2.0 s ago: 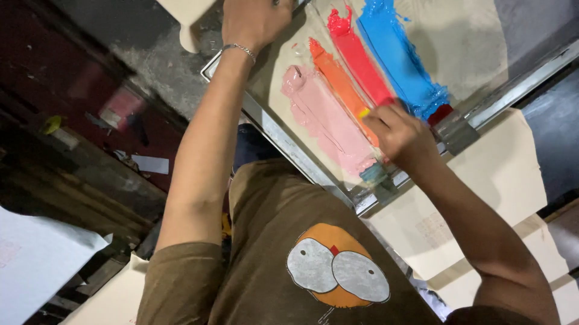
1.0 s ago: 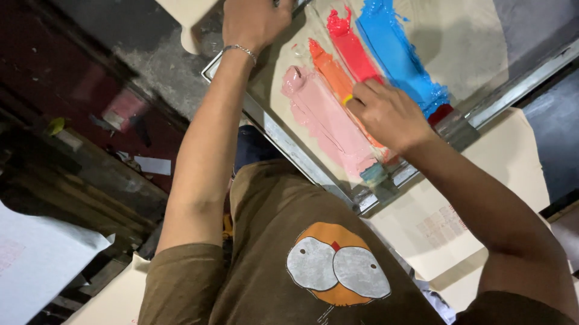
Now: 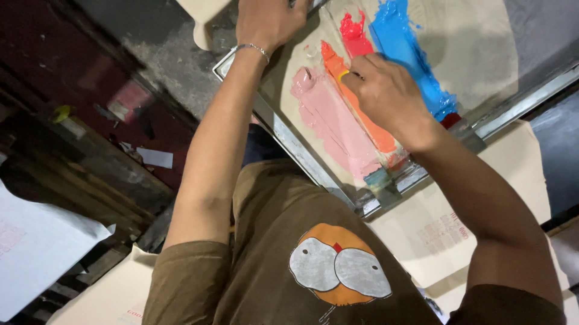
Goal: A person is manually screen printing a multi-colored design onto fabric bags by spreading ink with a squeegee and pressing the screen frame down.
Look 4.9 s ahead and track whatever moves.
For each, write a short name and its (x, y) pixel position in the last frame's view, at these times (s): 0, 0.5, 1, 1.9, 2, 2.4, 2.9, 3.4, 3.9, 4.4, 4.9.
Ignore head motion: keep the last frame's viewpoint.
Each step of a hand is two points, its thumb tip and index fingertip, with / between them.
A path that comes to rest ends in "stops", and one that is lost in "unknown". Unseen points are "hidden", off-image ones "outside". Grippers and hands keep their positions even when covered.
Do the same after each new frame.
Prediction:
metal screen printing frame: (416, 54) (422, 65) (427, 74) (425, 73) (431, 71) (436, 56) (427, 38) (417, 52) (418, 60) (424, 57) (418, 60)
small yellow squeegee: (351, 79) (384, 129) (410, 149) (404, 172) stops
small pale green squeegee: hidden hidden hidden (433, 157) (432, 156) (406, 85) (363, 47) (377, 70) (416, 131) (368, 55) (404, 111)
right hand: (366, 81)/(356, 85) (396, 129)/(393, 138) (416, 150)/(405, 143) (442, 165)/(462, 174) (438, 161)/(454, 165) (402, 91)/(409, 80) (385, 48)/(359, 39) (401, 69)/(372, 71) (437, 139)/(416, 133) (390, 57)/(367, 56) (427, 115)/(401, 111)

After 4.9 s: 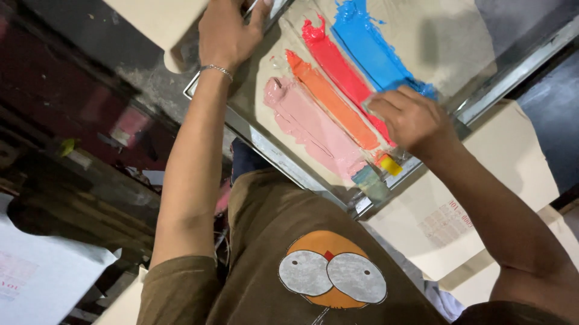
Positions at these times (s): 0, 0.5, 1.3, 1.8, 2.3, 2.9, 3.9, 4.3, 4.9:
metal screen printing frame: (382, 54) (393, 63) (400, 59) (401, 33) (390, 29) (384, 35) (392, 36) (391, 44) (401, 45)
small pale green squeegee: (375, 107) (413, 133) (410, 152) stops
wide gray squeegee with red blade: (455, 124) (455, 124) (454, 120) (373, 24) (362, 24) (381, 55) (367, 35) (384, 58) (411, 85)
right hand: (398, 108)/(371, 107) (413, 141)/(414, 128) (456, 114)/(474, 128) (383, 24)/(370, 19) (382, 20)/(356, 21) (410, 45)/(388, 65) (391, 17)/(364, 36) (397, 53)/(383, 67) (421, 86)/(398, 94)

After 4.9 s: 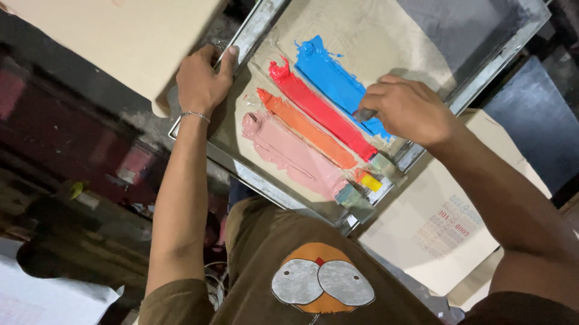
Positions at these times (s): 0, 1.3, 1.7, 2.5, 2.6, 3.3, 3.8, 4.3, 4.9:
metal screen printing frame: (357, 77) (369, 80) (376, 86) (366, 87) (367, 85) (374, 75) (358, 63) (356, 78) (357, 80)
wide gray squeegee with red blade: (371, 110) (435, 133) (434, 132) (434, 122) (434, 123) (410, 88) (315, 60) (330, 86) (387, 121)
left hand: (234, 47)/(216, 73) (227, 63)/(220, 75) (236, 64)/(229, 68) (248, 68)/(224, 64) (249, 67)/(221, 62) (243, 37)/(233, 48) (242, 36)/(235, 52) stops
right hand: (381, 110)/(362, 119) (441, 133)/(442, 133) (444, 130)/(447, 128) (441, 123)/(445, 123) (443, 120)/(445, 120) (407, 86)/(418, 77) (320, 46)/(309, 53) (352, 73)/(327, 86) (400, 122)/(380, 128)

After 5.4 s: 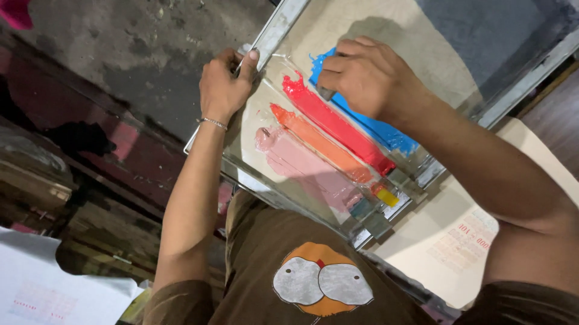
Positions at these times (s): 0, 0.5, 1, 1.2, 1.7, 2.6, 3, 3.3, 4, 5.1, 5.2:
metal screen printing frame: (373, 90) (380, 102) (380, 103) (381, 106) (385, 105) (379, 102) stops
small pale green squeegee: (406, 185) (406, 185) (406, 185) (406, 185) (406, 185) (404, 178) (405, 172) (374, 146) (315, 111) stops
wide gray squeegee with red blade: (331, 88) (360, 109) (391, 129) (403, 137) (448, 146) (442, 152) stops
right hand: (338, 79)/(331, 94) (369, 110)/(362, 118) (403, 124)/(390, 137) (416, 138)/(401, 147) (450, 146)/(458, 141) (407, 181)/(418, 180) (404, 174)/(412, 171) (367, 150)/(375, 139) (333, 112)/(310, 112) stops

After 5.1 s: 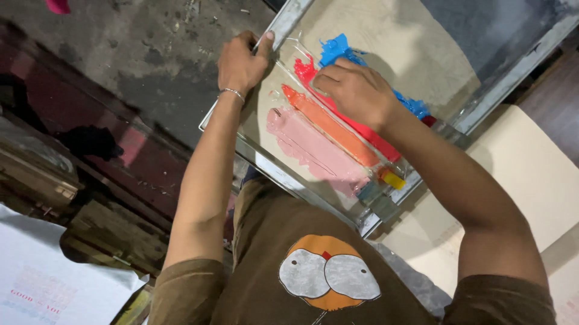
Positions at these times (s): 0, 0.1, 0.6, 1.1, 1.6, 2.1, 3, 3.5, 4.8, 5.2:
metal screen printing frame: (385, 83) (382, 82) (382, 88) (383, 91) (376, 85) (374, 87) (371, 81) (369, 78) (372, 82) (377, 85)
small yellow squeegee: (394, 180) (394, 180) (394, 180) (394, 180) (394, 180) (397, 182) (299, 96) (304, 105) (308, 109) (339, 129)
small pale green squeegee: (322, 85) (322, 88) (357, 117) (389, 140) (422, 167) (419, 161) (419, 161) hidden hidden hidden
right hand: (341, 86)/(321, 86) (340, 87)/(321, 88) (371, 119)/(355, 119) (404, 145)/(387, 141) (420, 164)/(434, 165) (397, 180)/(399, 177) (304, 95)/(292, 99) (316, 96)/(307, 110) (319, 107)/(310, 111) (357, 129)/(352, 138)

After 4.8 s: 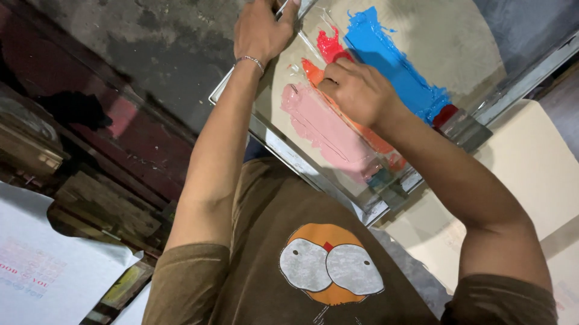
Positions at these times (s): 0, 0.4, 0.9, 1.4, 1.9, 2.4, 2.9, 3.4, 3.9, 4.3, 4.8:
metal screen printing frame: (403, 63) (406, 67) (410, 68) (404, 62) (410, 67) (410, 69) (409, 68) (414, 71) (411, 72) (410, 67) (412, 73)
small yellow squeegee: (329, 87) (359, 111) (386, 136) (332, 90) (376, 134) (378, 127) (341, 90) (385, 135) (358, 112) (337, 91) (375, 131)
right hand: (342, 85)/(333, 90) (379, 113)/(372, 122) (402, 139)/(383, 137) (344, 94)/(342, 98) (390, 140)/(381, 144) (389, 130)/(373, 127) (357, 97)/(353, 101) (403, 142)/(394, 149) (373, 114)/(354, 113) (348, 94)/(342, 96) (393, 136)/(385, 144)

